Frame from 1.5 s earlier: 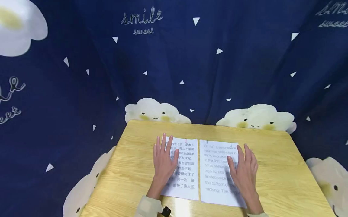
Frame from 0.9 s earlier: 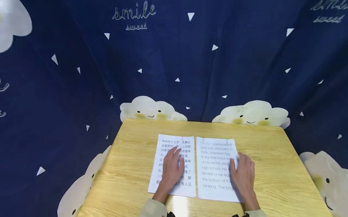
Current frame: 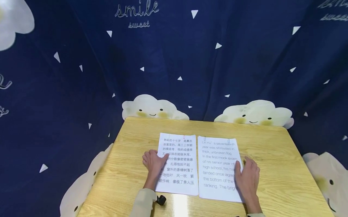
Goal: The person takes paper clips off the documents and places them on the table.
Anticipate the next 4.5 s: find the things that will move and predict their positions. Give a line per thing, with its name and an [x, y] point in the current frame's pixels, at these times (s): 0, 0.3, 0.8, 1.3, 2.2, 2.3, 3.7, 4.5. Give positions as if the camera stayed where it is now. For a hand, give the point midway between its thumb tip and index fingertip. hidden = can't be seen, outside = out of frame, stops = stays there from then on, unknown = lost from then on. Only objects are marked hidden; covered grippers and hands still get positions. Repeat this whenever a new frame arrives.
Chinese-text document: [177, 163] [177, 164] [176, 167] [187, 173] [192, 184] stops
red paper clip: [184, 137] [184, 137] [185, 138] [202, 142] [203, 153] [203, 153] [208, 152] [207, 152]
yellow paper clip: [166, 136] [167, 135] [168, 136] [181, 138] [182, 151] [182, 151] [186, 151] [186, 151]
left hand: [164, 154] [165, 153] [163, 153] [175, 155] [183, 157] [183, 157] [188, 156] [187, 156]
right hand: [243, 159] [247, 162] [243, 162] [215, 149] [205, 151] [205, 151] [208, 149] [208, 149]

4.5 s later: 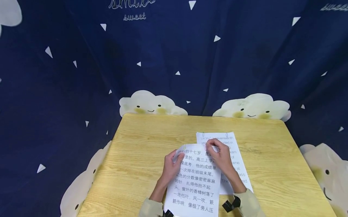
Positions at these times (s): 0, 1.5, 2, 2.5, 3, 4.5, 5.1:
Chinese-text document: [195, 180] [194, 179] [194, 178] [198, 175] [201, 164] [198, 162] [199, 159]
red paper clip: [207, 148] [206, 148] [207, 147] [208, 142] [211, 128] stops
yellow paper clip: [185, 147] [185, 148] [185, 147] [186, 142] [190, 128] stops
left hand: [187, 152] [187, 153] [188, 152] [188, 148] [190, 141] stops
right hand: [208, 145] [208, 145] [208, 143] [210, 138] [214, 125] [215, 123] [217, 123]

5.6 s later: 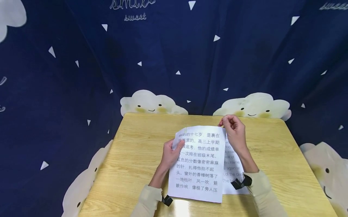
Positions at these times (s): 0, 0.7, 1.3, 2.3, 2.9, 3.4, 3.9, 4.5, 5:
red paper clip: [219, 125] [231, 133] [245, 143] [244, 143] hidden hidden [244, 143] stops
yellow paper clip: [186, 130] [181, 130] [180, 131] [181, 131] [182, 130] [183, 130] [187, 131] [190, 132] [194, 133]
right hand: [224, 119] [234, 131] [246, 140] [248, 140] [245, 136] [234, 130] [221, 126] [206, 130] [197, 132]

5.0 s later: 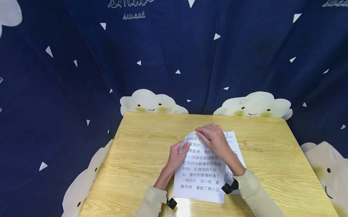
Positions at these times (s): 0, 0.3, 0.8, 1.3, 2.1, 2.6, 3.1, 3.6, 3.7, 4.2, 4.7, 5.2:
Chinese-text document: [201, 165] [200, 166] [201, 169] [202, 174] [200, 171] [199, 170] [198, 168] [195, 166] [194, 166] [192, 165] [190, 164] [180, 162]
yellow paper clip: [195, 133] [194, 133] [197, 133] [205, 131] [206, 133] [216, 132] [223, 133] [235, 133] [236, 134] [247, 139] [251, 143] [250, 143]
left hand: [193, 144] [193, 145] [195, 147] [194, 150] [193, 148] [191, 146] [188, 145] [184, 145] [184, 145] [181, 145] [176, 144] [169, 144]
right hand: [197, 132] [196, 133] [199, 133] [207, 130] [209, 132] [218, 130] [228, 132] [237, 131] [239, 132] [249, 136] [254, 141] [254, 142]

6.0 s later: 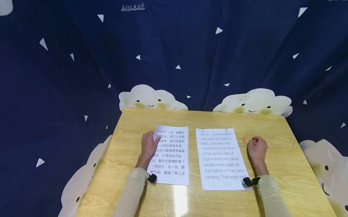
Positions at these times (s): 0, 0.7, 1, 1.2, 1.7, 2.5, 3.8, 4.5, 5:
dark paper clip: [226, 131] [226, 131] [226, 131] [226, 131] [226, 131] [219, 125] [217, 138] [217, 133] [218, 130]
left hand: [159, 134] [193, 144] [200, 144] [203, 144] [203, 144] [198, 138] [189, 148] [189, 143] [189, 139]
right hand: [254, 139] [255, 145] [251, 147] [245, 145] [238, 147] [243, 146] [221, 136] [218, 132] [219, 127]

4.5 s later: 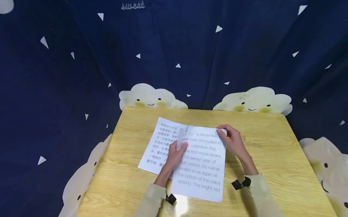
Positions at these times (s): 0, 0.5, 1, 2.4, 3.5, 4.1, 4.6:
dark paper clip: [217, 131] [218, 129] [218, 127] [218, 128] [219, 124] [228, 129] [237, 134]
right hand: [218, 130] [219, 126] [219, 125] [220, 124] [221, 124] [232, 125] [239, 131]

